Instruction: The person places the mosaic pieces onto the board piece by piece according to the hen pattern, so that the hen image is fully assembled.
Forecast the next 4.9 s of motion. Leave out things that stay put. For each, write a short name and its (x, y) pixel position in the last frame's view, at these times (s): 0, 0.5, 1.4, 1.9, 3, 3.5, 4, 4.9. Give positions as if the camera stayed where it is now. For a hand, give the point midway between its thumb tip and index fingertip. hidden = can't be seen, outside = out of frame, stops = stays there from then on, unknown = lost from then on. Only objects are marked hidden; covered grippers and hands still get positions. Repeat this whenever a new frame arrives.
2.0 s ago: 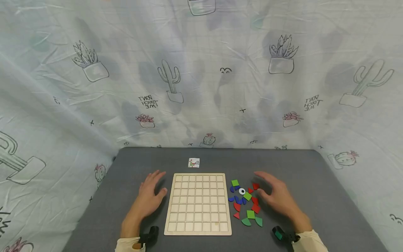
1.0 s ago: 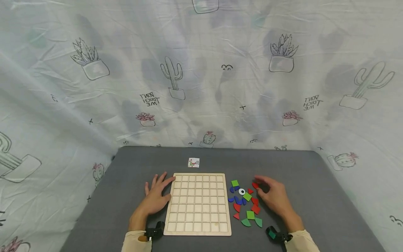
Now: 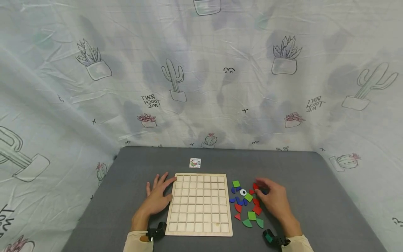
red quarter-circle mosaic piece: (256, 186) (254, 187) (226, 183) (198, 182) (186, 184) stops
right hand: (255, 186) (254, 186) (225, 184) (195, 182) (182, 184) (182, 184) (195, 193) (261, 203)

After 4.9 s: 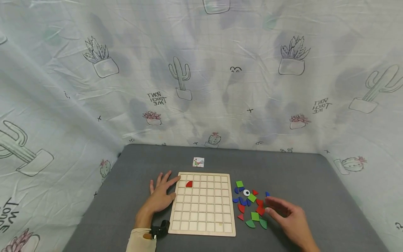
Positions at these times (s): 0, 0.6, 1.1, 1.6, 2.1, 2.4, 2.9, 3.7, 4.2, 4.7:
small red triangle mosaic piece: (255, 193) (255, 193) (255, 193) (253, 191) (253, 191) (253, 191) (234, 185) (186, 188) (181, 189) (180, 191)
right hand: (264, 204) (259, 197) (253, 192) (252, 191) (251, 191) (252, 191) (232, 185) (183, 187) (177, 189) (175, 191)

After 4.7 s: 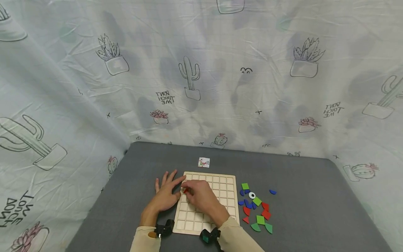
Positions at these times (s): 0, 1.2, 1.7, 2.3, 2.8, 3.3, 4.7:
right hand: (180, 191) (240, 212) (270, 215) (263, 205) (253, 194) (250, 193) (257, 190)

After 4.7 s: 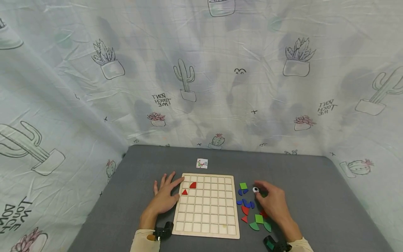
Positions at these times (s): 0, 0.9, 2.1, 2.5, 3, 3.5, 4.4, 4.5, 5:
round white eye mosaic piece: (256, 190) (233, 190) (191, 192) stops
right hand: (254, 189) (230, 190) (186, 193) (186, 192) (186, 194) (203, 205) (263, 218) (267, 216) (271, 205)

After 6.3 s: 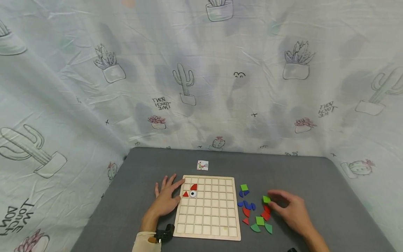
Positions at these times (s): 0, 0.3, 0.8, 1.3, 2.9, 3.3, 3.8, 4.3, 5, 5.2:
light green square mosaic piece: (266, 200) (267, 207) (252, 208) (232, 205) (194, 201) stops
right hand: (267, 200) (268, 207) (252, 208) (232, 206) (192, 201) (190, 201) (188, 203) (189, 202) (197, 203) (208, 207)

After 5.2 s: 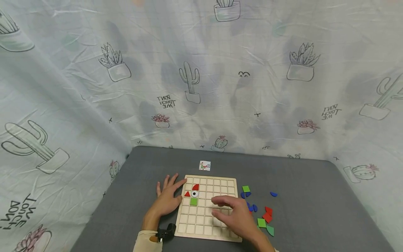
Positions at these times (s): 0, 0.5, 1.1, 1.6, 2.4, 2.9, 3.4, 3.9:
dark green quarter-circle mosaic piece: (271, 230) (271, 230) (271, 230) (271, 230) (270, 231) (265, 226) (236, 214) (214, 214)
right hand: (210, 209) (251, 228) (273, 235) (268, 232) (267, 233) (263, 227) (236, 216) (212, 215)

